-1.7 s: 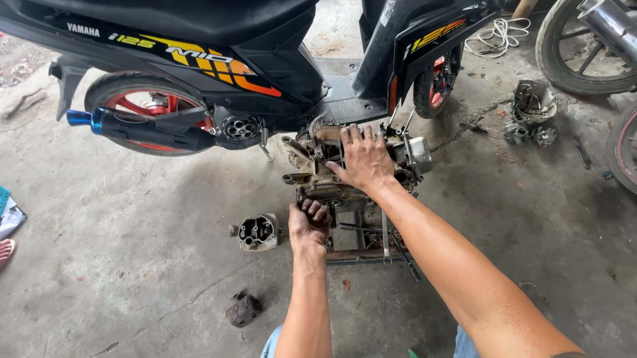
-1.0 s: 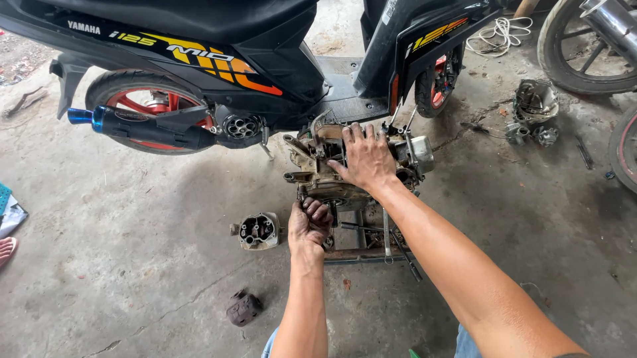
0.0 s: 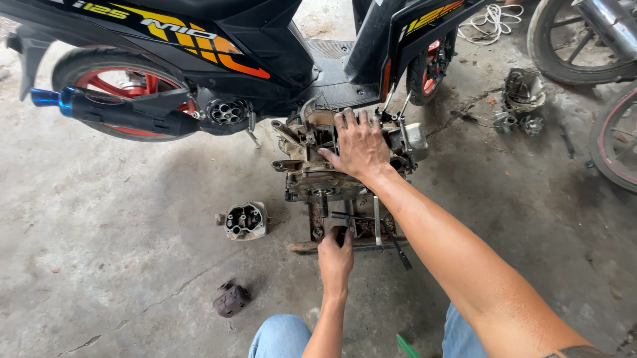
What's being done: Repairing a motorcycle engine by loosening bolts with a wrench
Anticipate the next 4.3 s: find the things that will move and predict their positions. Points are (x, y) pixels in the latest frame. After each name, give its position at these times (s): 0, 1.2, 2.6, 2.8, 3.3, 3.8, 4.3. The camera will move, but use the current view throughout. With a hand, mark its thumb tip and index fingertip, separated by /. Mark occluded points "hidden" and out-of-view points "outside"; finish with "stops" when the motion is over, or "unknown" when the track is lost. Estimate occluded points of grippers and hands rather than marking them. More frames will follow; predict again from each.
silver offset ring wrench: (377, 214) (380, 210) (343, 206) (359, 205) (383, 210) (383, 203) (347, 212)
left hand: (349, 228)/(346, 233) (383, 213)/(375, 224) (348, 211)/(348, 206) (363, 205)/(361, 199) (362, 213)/(359, 207) (371, 211)/(358, 201) (359, 215)/(351, 202)
right hand: (322, 150)/(340, 115) (320, 150)/(340, 117) (355, 227)/(359, 210) (380, 220)/(374, 208) (397, 213)/(400, 214) (403, 208)/(402, 211) (347, 219)/(344, 211)

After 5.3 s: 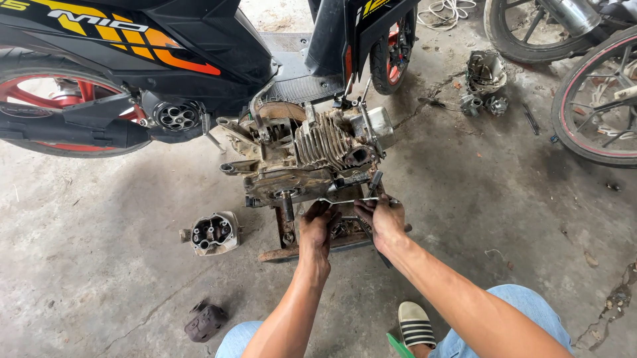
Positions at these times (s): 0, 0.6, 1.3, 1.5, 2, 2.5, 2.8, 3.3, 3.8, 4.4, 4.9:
silver offset ring wrench: (356, 201) (336, 197) (355, 204) (358, 202) (354, 196) (330, 207) (333, 215) (355, 209) (357, 203) (356, 205) (353, 198)
left hand: (332, 212)/(321, 201) (335, 220)/(320, 199) (336, 217)/(327, 203) (332, 221)/(326, 203) (334, 224)/(322, 204) (330, 213)/(322, 200) (328, 220)/(325, 209) (322, 222)/(315, 210) (329, 219)/(316, 209) (332, 222)/(320, 206) (328, 226)/(316, 207)
right hand: (387, 195)/(375, 198) (334, 195)/(333, 191) (376, 203)/(373, 210) (384, 203)/(377, 212) (394, 188)/(382, 191) (331, 209)/(328, 211) (329, 219)/(325, 217) (365, 200)/(356, 207) (369, 196)/(360, 203) (371, 196)/(358, 201) (363, 191)/(354, 196)

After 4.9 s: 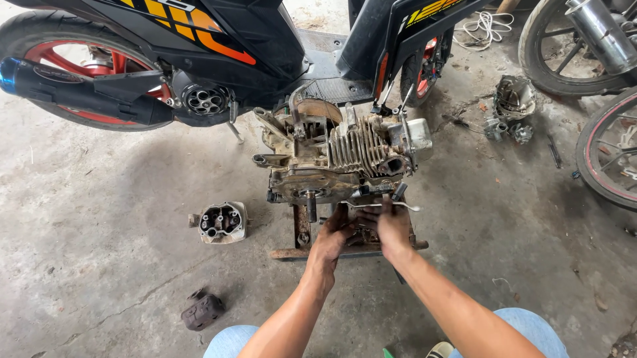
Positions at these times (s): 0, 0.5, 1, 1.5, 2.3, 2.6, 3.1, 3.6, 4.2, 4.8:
silver offset ring wrench: (378, 205) (366, 216) (380, 210) (384, 213) (367, 215) (380, 210) (382, 213) (383, 211) (384, 212) (357, 217)
left hand: (353, 230)/(340, 208) (355, 238)/(346, 212) (353, 227)/(342, 208) (358, 231)/(344, 210) (351, 231)/(342, 212) (355, 226)/(340, 206) (356, 228)/(344, 212) (359, 233)/(344, 209) (359, 231)/(358, 215) (349, 238)/(343, 212)
right hand: (388, 199)/(377, 203) (357, 215)/(357, 217) (391, 211)/(380, 217) (395, 209)/(378, 213) (358, 218)/(355, 220) (392, 206)/(381, 217) (394, 212)/(383, 219) (388, 206)/(376, 214) (391, 207)/(380, 219) (352, 219)/(356, 212)

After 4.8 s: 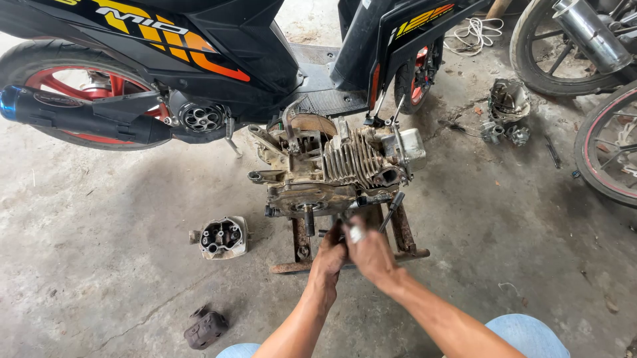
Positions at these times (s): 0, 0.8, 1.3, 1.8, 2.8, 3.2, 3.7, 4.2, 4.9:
silver offset ring wrench: (352, 229) (324, 233) (319, 226) (327, 232) (327, 234) (323, 231) (320, 233) (320, 222) (323, 231)
left hand: (344, 251)/(338, 225) (309, 241)/(309, 228) (286, 234)/(279, 228) (296, 234)/(290, 226) (290, 233)/(288, 230) (291, 230)/(283, 228) (290, 234)/(283, 224) (296, 236)/(287, 222) (286, 231)/(281, 228)
right hand: (348, 231)/(352, 223) (328, 233)/(325, 231) (326, 232)/(320, 232) (343, 229)/(335, 233) (339, 231)/(339, 231) (336, 229)/(337, 232) (342, 239)/(344, 237) (335, 223)/(335, 225) (349, 229)/(349, 233)

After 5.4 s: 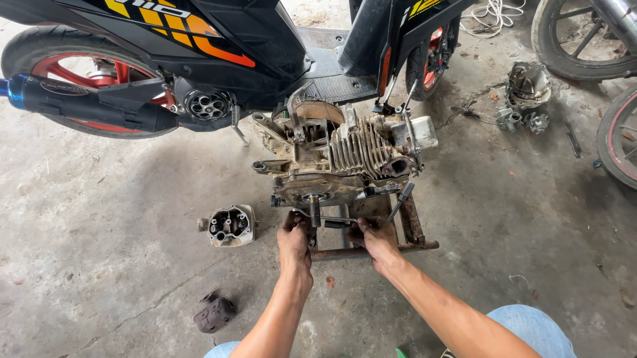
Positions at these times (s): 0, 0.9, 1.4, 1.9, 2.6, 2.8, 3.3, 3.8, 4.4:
right hand: (360, 215)/(361, 218) (356, 224)/(364, 229) (355, 213)/(356, 214) (341, 223)/(350, 228) (356, 232)/(361, 229) (345, 223)/(351, 220) (337, 234)/(347, 231) (358, 236)/(363, 235) (343, 230)/(351, 228)

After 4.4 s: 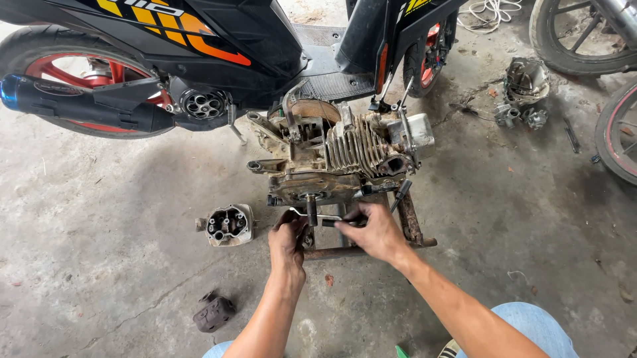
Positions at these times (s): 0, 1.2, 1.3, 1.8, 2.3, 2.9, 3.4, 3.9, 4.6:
right hand: (340, 228)/(348, 225) (349, 233)/(356, 234) (345, 229)/(353, 232) (333, 239)/(339, 240) (356, 240)/(357, 238) (358, 230)/(363, 227) (328, 234)/(336, 231) (352, 237)/(359, 235) (351, 228)/(358, 229)

